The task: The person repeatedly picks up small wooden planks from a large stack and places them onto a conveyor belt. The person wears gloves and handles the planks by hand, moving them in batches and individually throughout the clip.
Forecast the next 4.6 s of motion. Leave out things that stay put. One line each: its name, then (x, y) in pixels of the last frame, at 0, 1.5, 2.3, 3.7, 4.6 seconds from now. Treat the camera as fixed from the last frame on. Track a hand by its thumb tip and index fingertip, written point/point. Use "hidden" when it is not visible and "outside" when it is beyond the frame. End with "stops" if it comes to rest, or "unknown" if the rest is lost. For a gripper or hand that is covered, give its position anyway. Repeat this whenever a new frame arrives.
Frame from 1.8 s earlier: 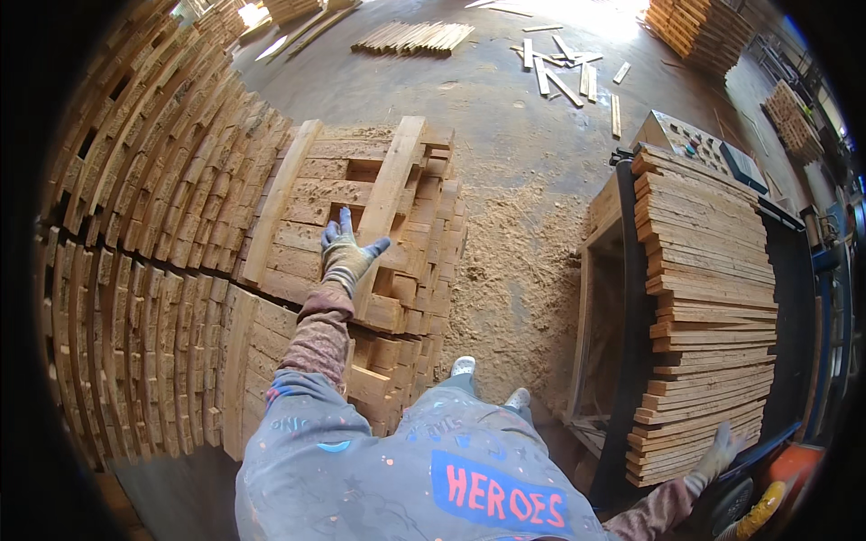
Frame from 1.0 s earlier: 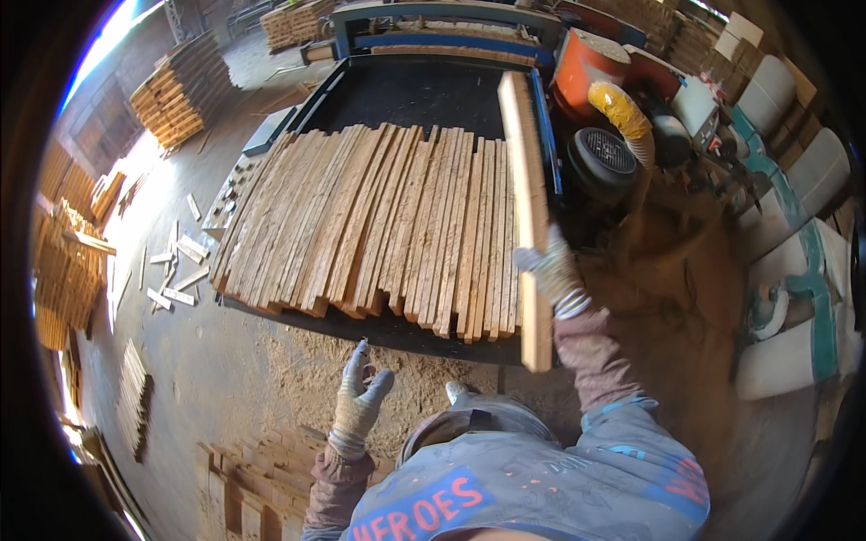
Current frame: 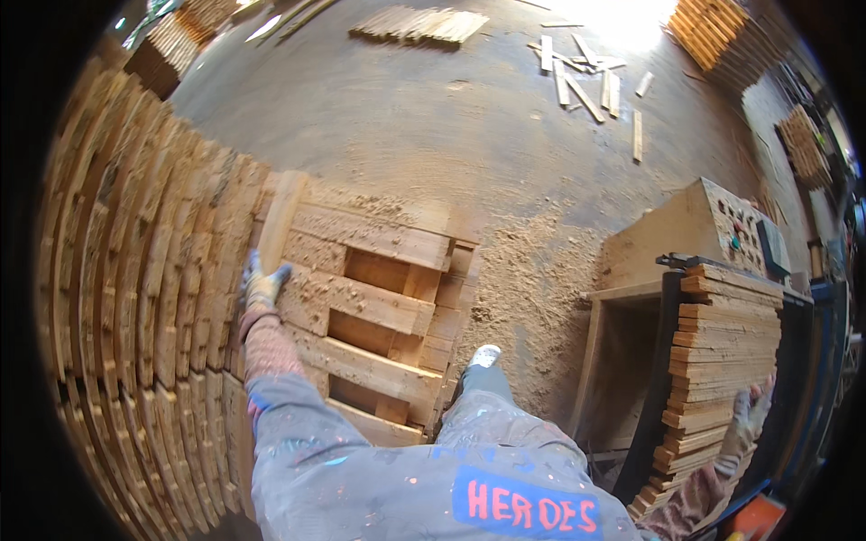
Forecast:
wooden plank: (272, 250) (688, 535) (764, 479) hidden hidden
bundle of wooden planks: (355, 304) hidden hidden (361, 328) (381, 280)
left hand: (289, 273)/(250, 252) (748, 268)/(746, 263) (703, 220)/(692, 222) (357, 380)/(335, 399) (384, 346)/(357, 362)
right hand: (746, 391)/(771, 376) outside (713, 508)/(718, 509) (413, 296)/(377, 250) (406, 190)/(394, 185)

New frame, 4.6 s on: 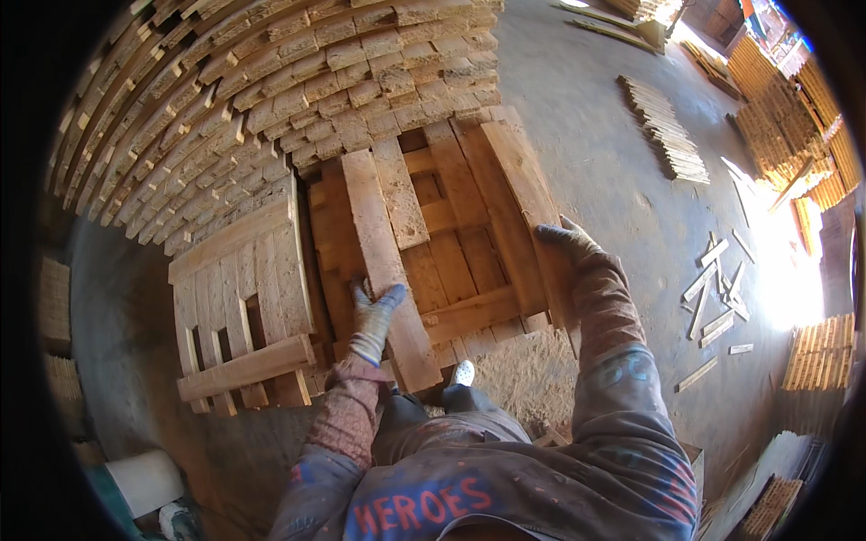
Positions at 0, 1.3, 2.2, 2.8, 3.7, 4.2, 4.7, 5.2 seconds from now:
bundle of wooden planks: (453, 250) (427, 255) (465, 288) outside (626, 536) stops
wooden plank: (467, 316) (467, 316) (467, 316) (467, 316) (467, 316) (497, 349) (580, 333) (558, 350)
wooden plank: (433, 218) (433, 218) (433, 218) (433, 218) (433, 218) (427, 245) (467, 324) (498, 376)
left hand: (397, 286)/(368, 269) (462, 302)/(389, 262) (444, 360)/(432, 305) outside (408, 260)/(384, 209) (413, 286)/(395, 249) (475, 381)/(439, 337) (417, 446)/(426, 374)
right hand: (545, 226)/(541, 212) (509, 295)/(537, 252) (471, 361)/(536, 302) outside (573, 442)/(606, 408) (519, 365)/(514, 322) (553, 370)/(558, 355) (520, 389)/(519, 374)

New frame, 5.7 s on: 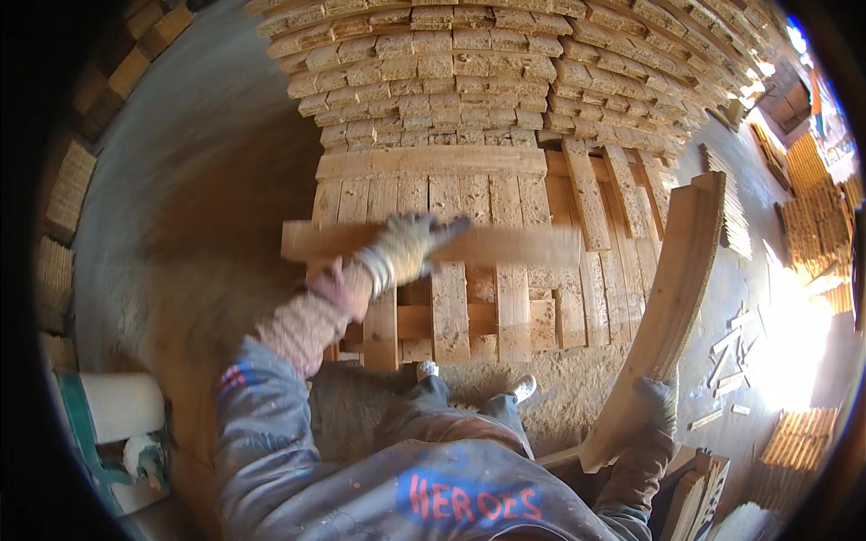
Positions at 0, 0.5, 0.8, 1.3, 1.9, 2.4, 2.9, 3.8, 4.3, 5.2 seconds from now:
wooden plank: (673, 325) (684, 466) outside (669, 519) (672, 525) hidden hidden hidden hidden hidden
wooden plank: (658, 318) (678, 463) outside (664, 521) (666, 527) hidden hidden hidden hidden hidden
wooden plank: (430, 243) (675, 455) outside (659, 523) (659, 530) hidden hidden hidden hidden hidden
wooden plank: (430, 162) (451, 165) (445, 166) (685, 359) (649, 533) hidden hidden hidden hidden hidden
bundle of wooden planks: (430, 210) (430, 210) (430, 210) (430, 210) (430, 210) (430, 210) (416, 232) (387, 272) (529, 294) outside
left hand: (433, 275)/(461, 219) (418, 155)/(426, 130) (403, 185)/(408, 148) (661, 377)/(683, 342) outside (549, 358)/(562, 332) (404, 286)/(380, 254) (308, 275)/(314, 266) (426, 320)/(427, 268) outside
right hand: (638, 381)/(652, 354) (643, 495)/(672, 474) outside (671, 526)/(648, 529) outside (622, 462)/(634, 448) (495, 301)/(534, 266) (445, 349)/(478, 291) (528, 404)/(590, 349) outside

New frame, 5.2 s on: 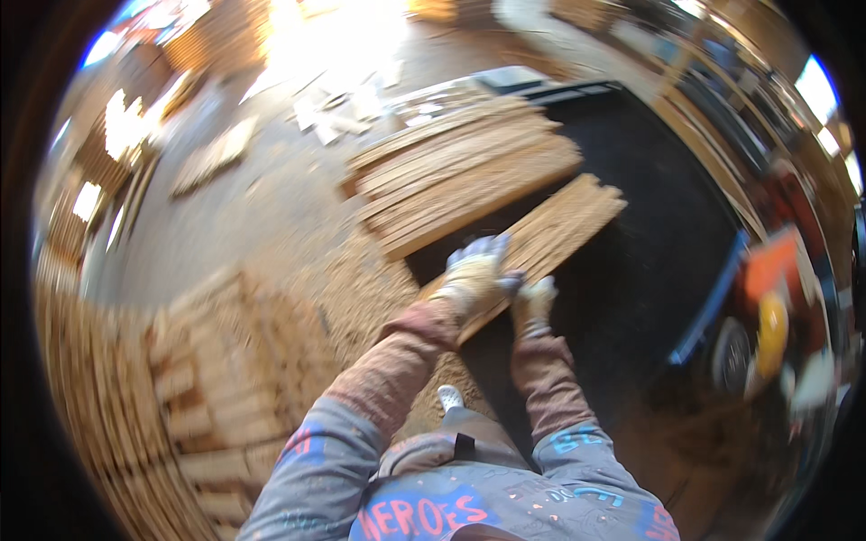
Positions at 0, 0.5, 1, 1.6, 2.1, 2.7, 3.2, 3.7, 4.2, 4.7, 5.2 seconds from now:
bundle of wooden planks: (521, 254) (492, 230) (492, 227) (492, 227) (492, 227) (492, 227) (492, 227) hidden hidden hidden hidden
wooden plank: (335, 513) (335, 513) (332, 477) (272, 391) (293, 363) (457, 276) (534, 248) hidden hidden hidden hidden
wooden plank: hidden (270, 517) (270, 517) (293, 511) (317, 535) (427, 295) (537, 265) hidden hidden hidden hidden
wooden plank: hidden hidden (223, 525) (223, 525) (223, 525) (223, 525) (223, 525) (223, 525) (233, 523) (242, 526) (262, 530)
left hand: (525, 275)/(511, 237) (322, 505)/(279, 504) outside (325, 529)/(304, 540) outside (405, 380)/(372, 336) (362, 439)/(353, 423) outside outside outside outside
right hand: (516, 270)/(536, 270) (377, 309)/(376, 271) (312, 475)/(278, 476) (308, 447)/(280, 413) (317, 435)/(289, 390) (418, 373)/(426, 326) (509, 243)/(528, 251) (241, 458)/(209, 451) (204, 471)/(196, 472) (220, 465)/(200, 473) (230, 475)/(215, 479)

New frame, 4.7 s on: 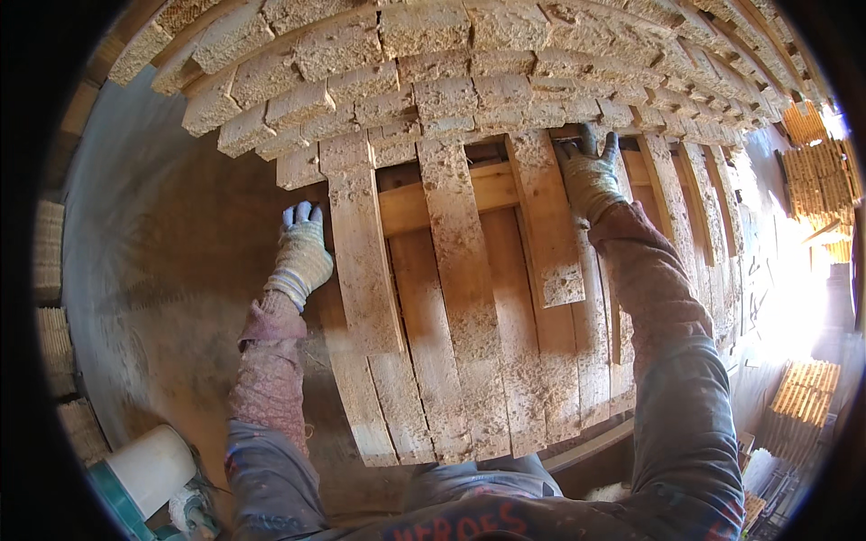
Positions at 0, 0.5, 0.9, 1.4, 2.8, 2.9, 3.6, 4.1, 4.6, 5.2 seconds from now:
wooden plank: (453, 193) (468, 267) (500, 401) (509, 419) (583, 282) (582, 290) (586, 307) stops
wooden plank: (361, 250) (361, 250) (361, 250) (361, 250) (364, 255) (365, 253) (374, 266) (380, 374) (390, 397) (390, 397)
wooden plank: (457, 243) (457, 243) (457, 243) (457, 243) (457, 243) (457, 243) (457, 243) (457, 243) (463, 226) (478, 376)
left hand: (317, 246)/(317, 206) (331, 320)/(316, 273) (400, 444)/(367, 396) (402, 292)/(334, 253) (404, 284)/(351, 248) (402, 282)/(340, 250) (377, 271)/(377, 275) (400, 436)/(394, 417) (466, 224)/(451, 232) (494, 424)/(480, 413)
right hand: (576, 203)/(557, 140) (582, 245)/(570, 196) (598, 352)/(594, 323) (587, 418)/(584, 385) (572, 353)/(613, 315) (570, 358)/(610, 317) (358, 239)/(405, 188) (421, 371)/(467, 320) (474, 233)/(489, 239) (548, 391)/(597, 355)

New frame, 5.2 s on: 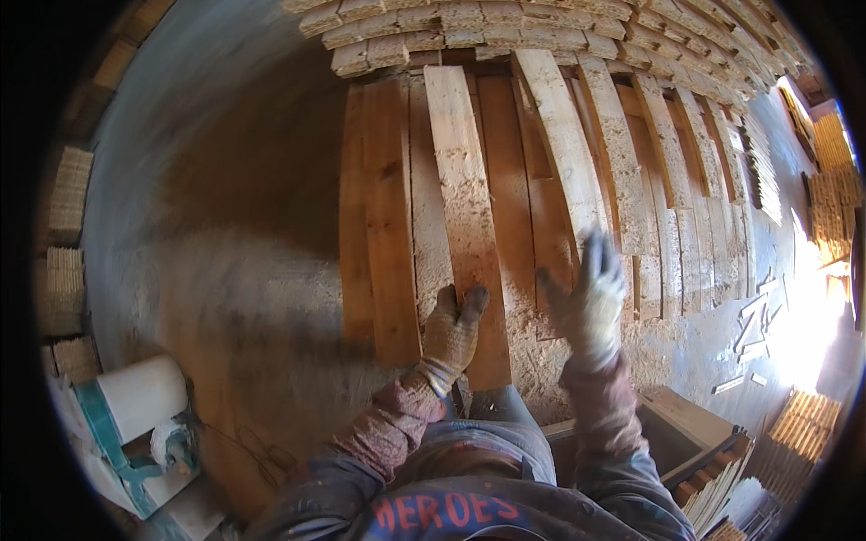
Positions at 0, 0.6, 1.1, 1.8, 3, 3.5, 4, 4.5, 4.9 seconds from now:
wooden plank: (575, 183) (485, 217) (429, 213) (417, 187) (417, 187) (442, 223) (460, 212) (460, 212) (467, 206)
wooden plank: (390, 223) (390, 223) (377, 208) (366, 189) (366, 189) (398, 228) (421, 214) (421, 214) (439, 219)
wooden plank: (470, 223) (457, 222) (399, 210) (387, 187) (387, 187) (417, 227) (432, 214) (432, 214) (452, 212)
wooden plank: (539, 112) (539, 112) (539, 112) (517, 109) (555, 233) (462, 226) (539, 201) (539, 201) (497, 212)
wooden plank: (620, 149) (620, 149) (620, 149) (620, 149) (620, 149) (620, 149) (604, 150) (623, 231) (500, 195)
left hand: (482, 295)/(472, 294) (458, 285)/(437, 261) (398, 252)/(379, 230) (483, 88)/(487, 121) (555, 265)/(532, 257) (439, 271)/(408, 256) (572, 163)/(540, 145) (617, 256)/(590, 244) (489, 269)/(406, 254)
right hand: (541, 274)/(587, 230) (465, 274)/(522, 234) (418, 252)/(442, 237) (513, 113)/(533, 108) (566, 245)/(560, 252) (457, 245)/(476, 227) (614, 172)/(632, 166) (618, 283)/(620, 284) (505, 266)/(508, 250)

